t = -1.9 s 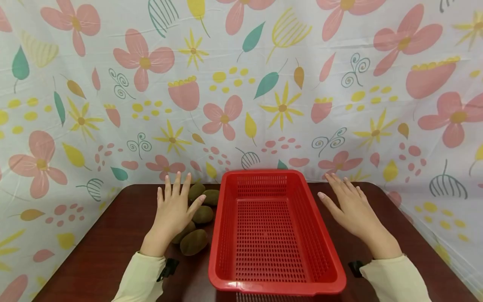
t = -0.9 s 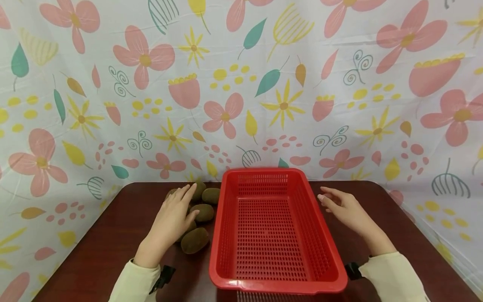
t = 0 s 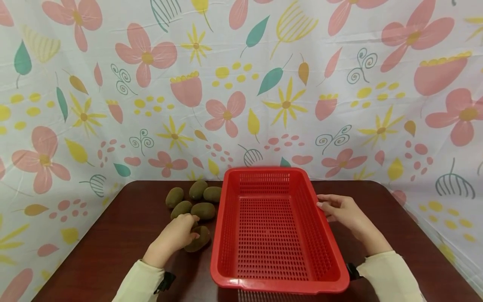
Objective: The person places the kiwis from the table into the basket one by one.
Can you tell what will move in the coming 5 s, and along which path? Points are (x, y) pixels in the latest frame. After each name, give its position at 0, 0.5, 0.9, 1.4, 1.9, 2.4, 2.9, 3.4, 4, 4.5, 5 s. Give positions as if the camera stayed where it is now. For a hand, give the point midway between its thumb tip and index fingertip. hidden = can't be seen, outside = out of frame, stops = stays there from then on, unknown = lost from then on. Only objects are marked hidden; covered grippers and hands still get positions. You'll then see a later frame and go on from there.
brown kiwi: (197, 239) (197, 239) (198, 241) (199, 242) (198, 239) (194, 221) (205, 196) (235, 181) (272, 187) (287, 208) (289, 226)
left hand: (206, 229) (207, 236) (208, 238) (210, 241) (209, 236) (206, 217) (213, 196) (247, 177) (284, 185) (296, 205) (301, 222)

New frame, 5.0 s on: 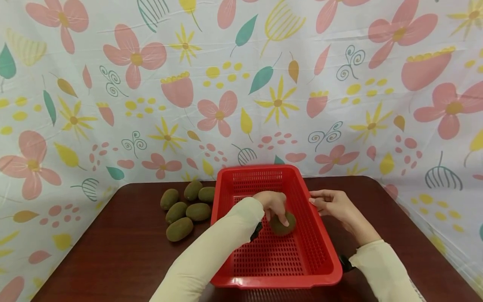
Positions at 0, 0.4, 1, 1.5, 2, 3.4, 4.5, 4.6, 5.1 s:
left hand: (294, 219) (296, 224) (291, 215) (286, 208) (267, 186) (193, 213) (190, 233) (192, 235) (197, 231)

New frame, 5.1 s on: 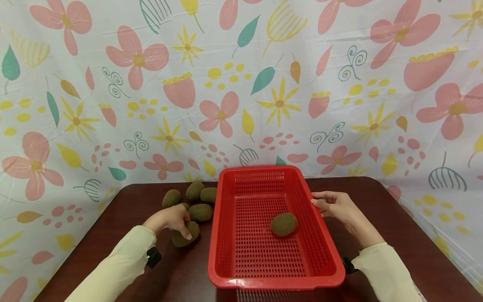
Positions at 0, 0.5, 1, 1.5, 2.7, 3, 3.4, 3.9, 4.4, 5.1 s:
brown kiwi: (186, 234) (188, 220) (196, 196) (220, 182) (271, 189) (274, 197) (276, 204) (279, 205) (276, 202) (276, 202)
left hand: (199, 231) (201, 216) (208, 192) (229, 181) (284, 188) (287, 196) (289, 202) (291, 202) (291, 194) (266, 168)

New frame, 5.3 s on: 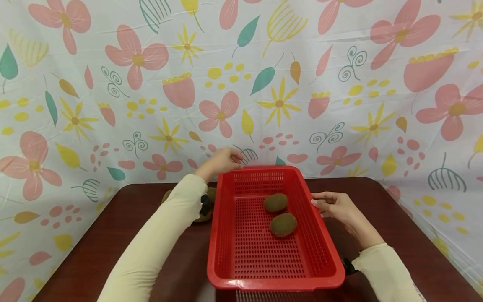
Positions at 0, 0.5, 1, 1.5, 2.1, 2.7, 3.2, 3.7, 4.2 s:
brown kiwi: (202, 216) (202, 216) (202, 216) (202, 216) (199, 218) (200, 216) (197, 203) (197, 188) (225, 180)
left hand: (251, 164) (225, 175) (214, 195) (210, 205) (212, 214) (212, 211) (209, 198) (207, 187) (237, 180)

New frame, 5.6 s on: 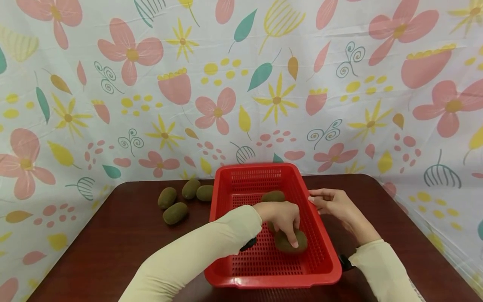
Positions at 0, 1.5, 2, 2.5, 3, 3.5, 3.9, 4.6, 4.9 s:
left hand: (306, 240) (301, 234) (283, 199) (233, 182) (196, 192) (185, 205) (186, 209) stops

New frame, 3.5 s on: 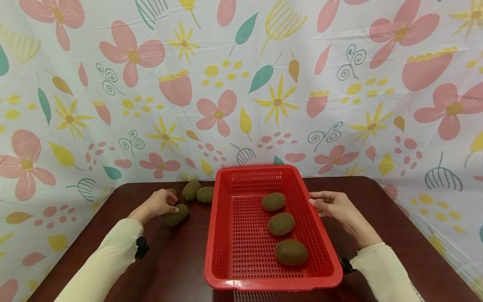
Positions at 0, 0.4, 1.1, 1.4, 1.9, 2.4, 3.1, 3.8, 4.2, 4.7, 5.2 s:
brown kiwi: (176, 215) (176, 216) (178, 217) (179, 213) (189, 191) (212, 175) (245, 170) (247, 188) (247, 198) stops
left hand: (185, 206) (186, 210) (190, 215) (189, 211) (194, 189) (220, 174) (256, 168) (259, 184) (260, 192) (258, 191) (259, 188)

